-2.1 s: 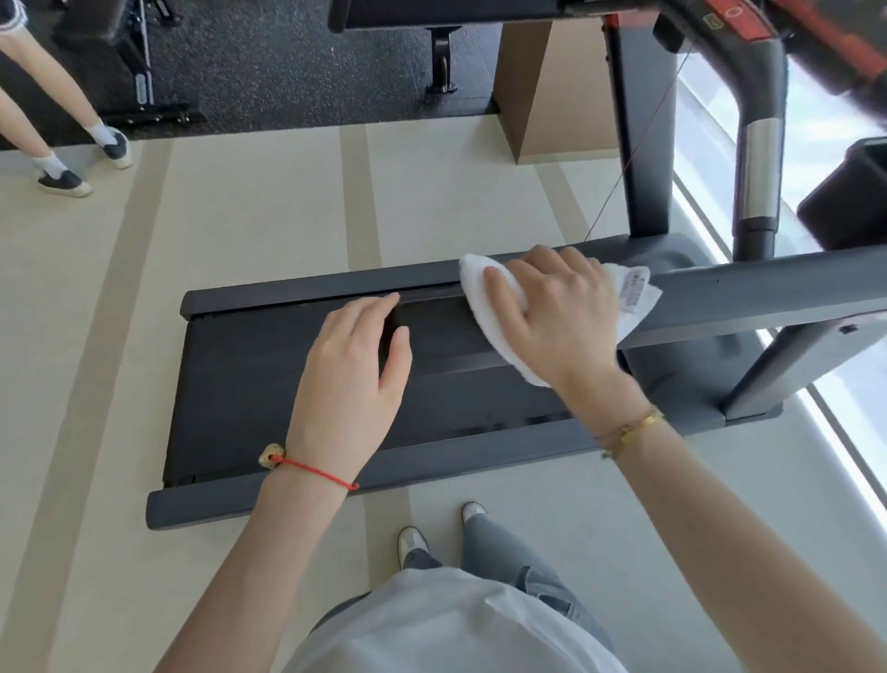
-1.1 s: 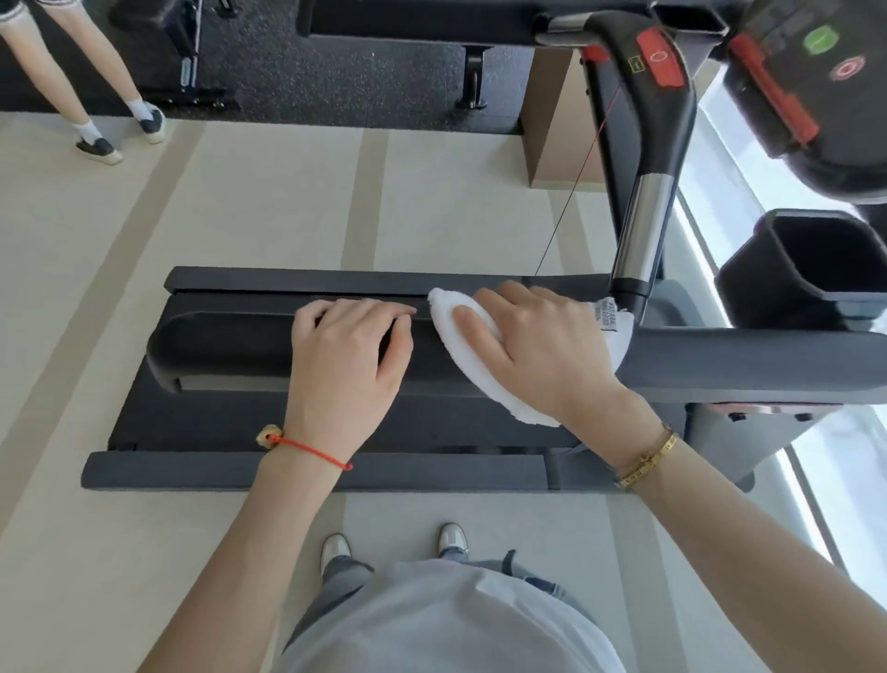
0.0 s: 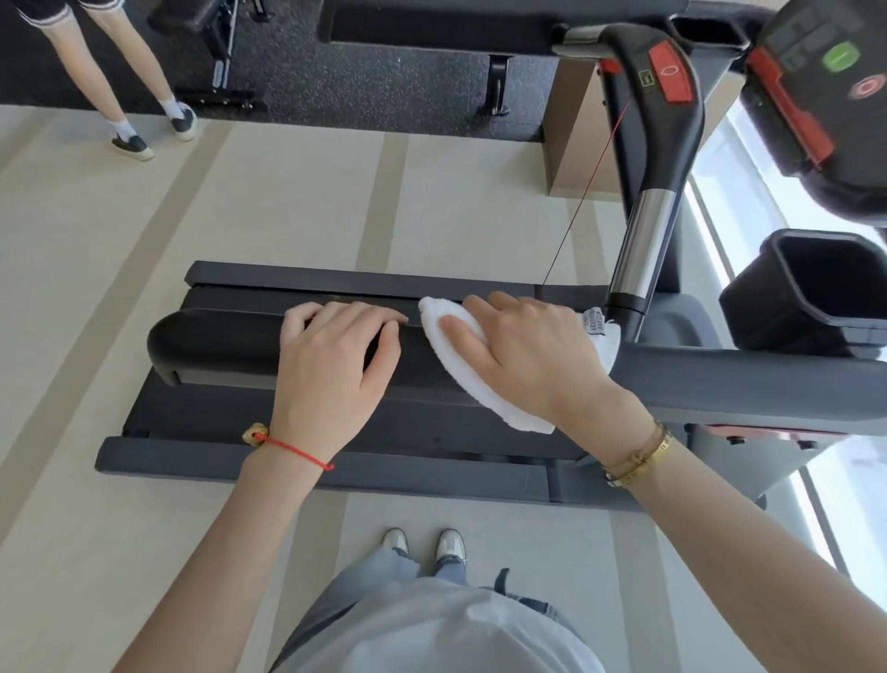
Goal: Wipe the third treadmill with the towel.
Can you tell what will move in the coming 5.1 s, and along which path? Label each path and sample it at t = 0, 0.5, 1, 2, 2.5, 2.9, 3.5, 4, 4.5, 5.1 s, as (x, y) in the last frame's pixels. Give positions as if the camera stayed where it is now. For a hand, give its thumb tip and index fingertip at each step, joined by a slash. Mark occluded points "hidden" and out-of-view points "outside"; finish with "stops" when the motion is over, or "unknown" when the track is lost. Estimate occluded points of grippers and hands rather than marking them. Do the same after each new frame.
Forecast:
white towel: (510, 358) (399, 344) (271, 335) (246, 338) (269, 340) (238, 330) (385, 352) (579, 372) (739, 385) (696, 380)
left hand: (386, 319)/(400, 326) (261, 311)/(276, 305) (166, 312)/(193, 309) (160, 316)/(191, 315) (161, 315)/(194, 305) (158, 314)/(181, 326) (256, 326)/(275, 314) (450, 333)/(460, 327) (605, 327)/(587, 350) (594, 325)/(572, 352)
right hand: (458, 321)/(480, 328) (336, 311)/(380, 318) (195, 304)/(262, 315) (185, 295)/(247, 322) (220, 292)/(270, 322) (185, 292)/(235, 320) (357, 303)/(383, 316) (560, 326)/(561, 325) (712, 324)/(709, 358) (662, 328)/(674, 360)

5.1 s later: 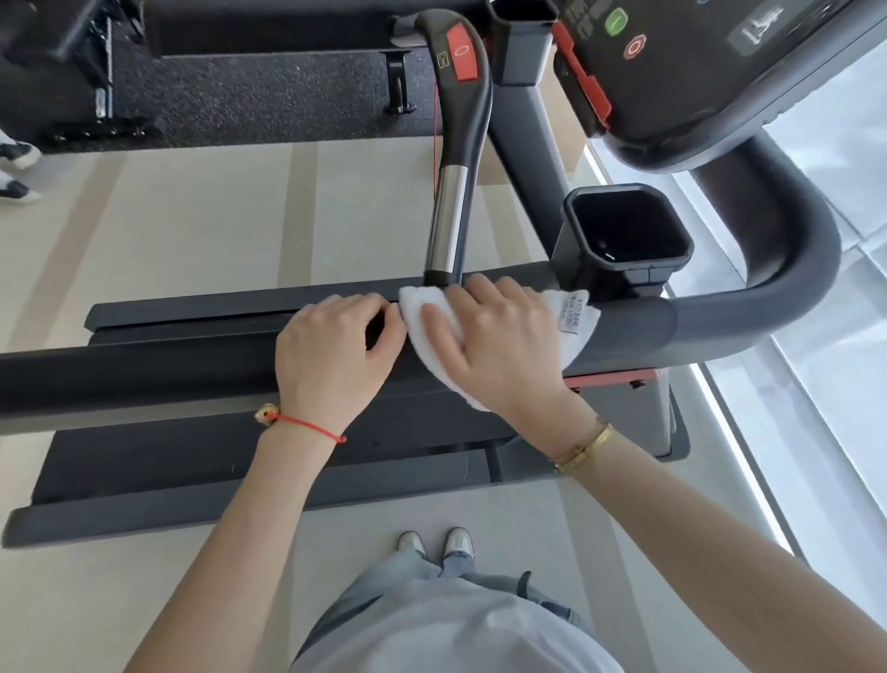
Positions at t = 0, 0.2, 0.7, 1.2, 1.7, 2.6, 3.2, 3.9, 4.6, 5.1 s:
white towel: (489, 341) (546, 336) (527, 342) (643, 334) (758, 229) (662, 232) (638, 229) (660, 240) (652, 233) (701, 240)
left hand: (385, 304)/(376, 334) (385, 303)/(384, 329) (391, 309)/(402, 322) (508, 302)/(515, 302) (580, 222)/(573, 218) (579, 224)/(577, 200) (584, 226)/(579, 197) (585, 226)/(585, 200) stops
right hand: (444, 296)/(473, 325) (503, 290)/(527, 317) (487, 315)/(498, 300) (618, 306)/(617, 289) (783, 179)/(774, 209) (637, 212)/(627, 173) (618, 217)/(601, 174) (638, 230)/(641, 168) (632, 214)/(643, 202) (701, 237)/(680, 186)

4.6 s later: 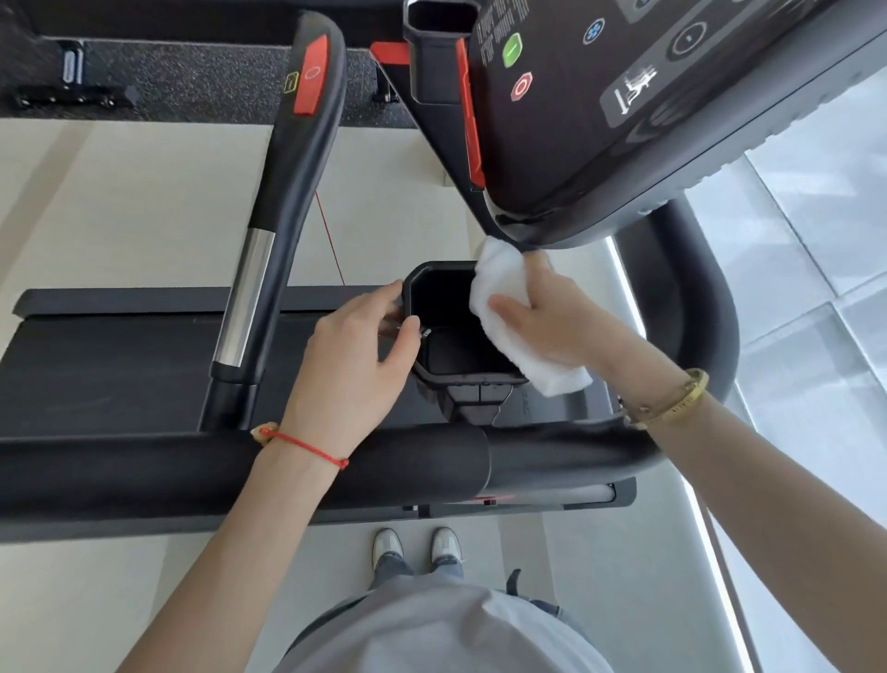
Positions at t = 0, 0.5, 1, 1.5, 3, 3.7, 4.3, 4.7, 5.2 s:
white towel: (521, 316) (554, 346) (494, 378) (488, 378) (518, 313) (476, 300) (478, 301) (499, 314) (514, 319)
left hand: (411, 315)/(418, 284) (411, 316)/(423, 287) (399, 308)/(416, 283) (394, 303)/(413, 289) (410, 315)/(417, 290) (415, 317)/(413, 272) (413, 322)/(418, 275) (413, 320)/(423, 276) (411, 292)/(408, 249)
right hand: (492, 295)/(518, 275) (553, 344)/(536, 274) (455, 384)/(455, 360) (441, 389)/(470, 376) (503, 292)/(528, 269) (440, 286)/(433, 239) (443, 286)/(436, 243) (482, 296)/(480, 238) (498, 292)/(519, 263)

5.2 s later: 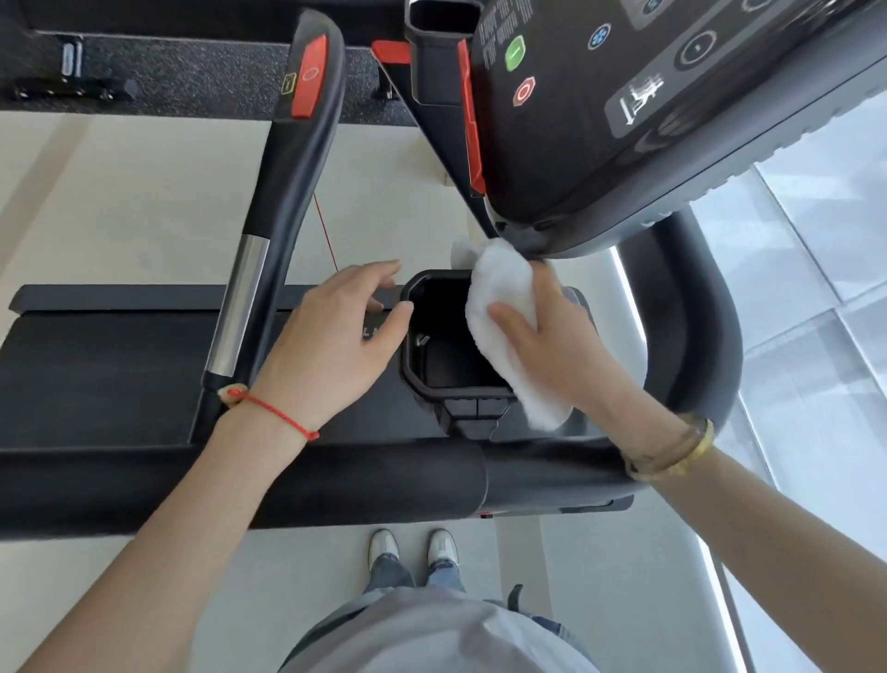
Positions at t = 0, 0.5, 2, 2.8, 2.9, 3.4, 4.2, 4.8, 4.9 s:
white towel: (513, 330) (524, 356) (517, 334) (482, 389) (455, 394) (454, 376) (448, 397) (440, 455) (418, 462)
left hand: (409, 303)/(406, 258) (429, 290)/(446, 263) (426, 294)/(446, 263) (405, 277)/(429, 266) (401, 277)/(425, 269) (399, 282)/(422, 267) (364, 357)/(389, 333) (282, 449)/(302, 422) (267, 457)/(285, 435)
right hand: (497, 303)/(519, 273) (497, 341)/(527, 336) (494, 303)/(519, 305) (457, 399)/(454, 370) (404, 385)/(433, 371) (372, 339)/(421, 360) (405, 398)/(448, 384) (370, 537)/(380, 438) (331, 527)/(352, 435)

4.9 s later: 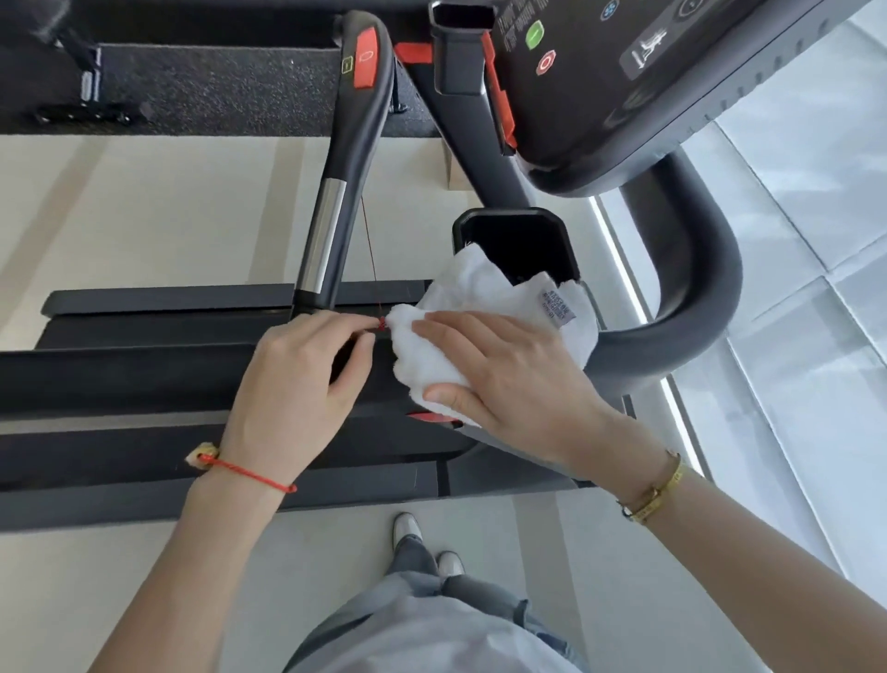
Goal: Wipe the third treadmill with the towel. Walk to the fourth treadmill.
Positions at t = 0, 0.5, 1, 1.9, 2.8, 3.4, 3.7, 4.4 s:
white towel: (488, 336) (437, 349) (97, 365) outside outside outside outside outside
left hand: (363, 340)/(373, 328) (241, 352)/(250, 338) outside outside outside outside outside outside
right hand: (425, 380)/(428, 326) (363, 385)/(380, 327) outside/(49, 326) outside outside outside outside outside

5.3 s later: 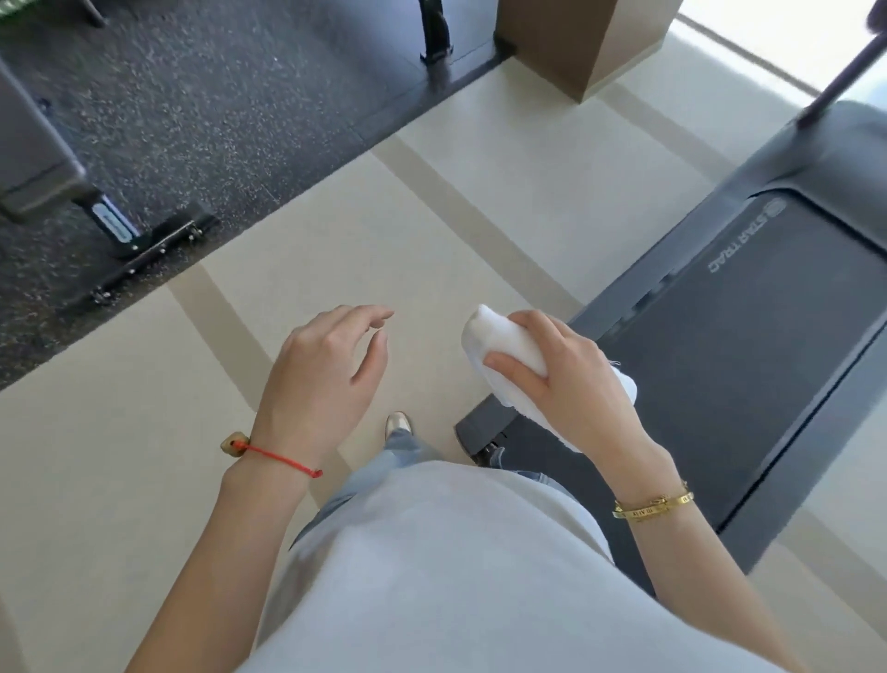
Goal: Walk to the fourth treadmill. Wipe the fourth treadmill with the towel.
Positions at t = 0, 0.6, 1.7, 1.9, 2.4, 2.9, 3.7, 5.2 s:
white towel: (532, 372) (506, 191) outside outside outside outside outside outside
left hand: (373, 336)/(385, 319) (409, 117)/(426, 113) outside outside outside outside outside outside
right hand: (493, 352)/(509, 329) (484, 157)/(510, 169) outside outside outside outside outside outside

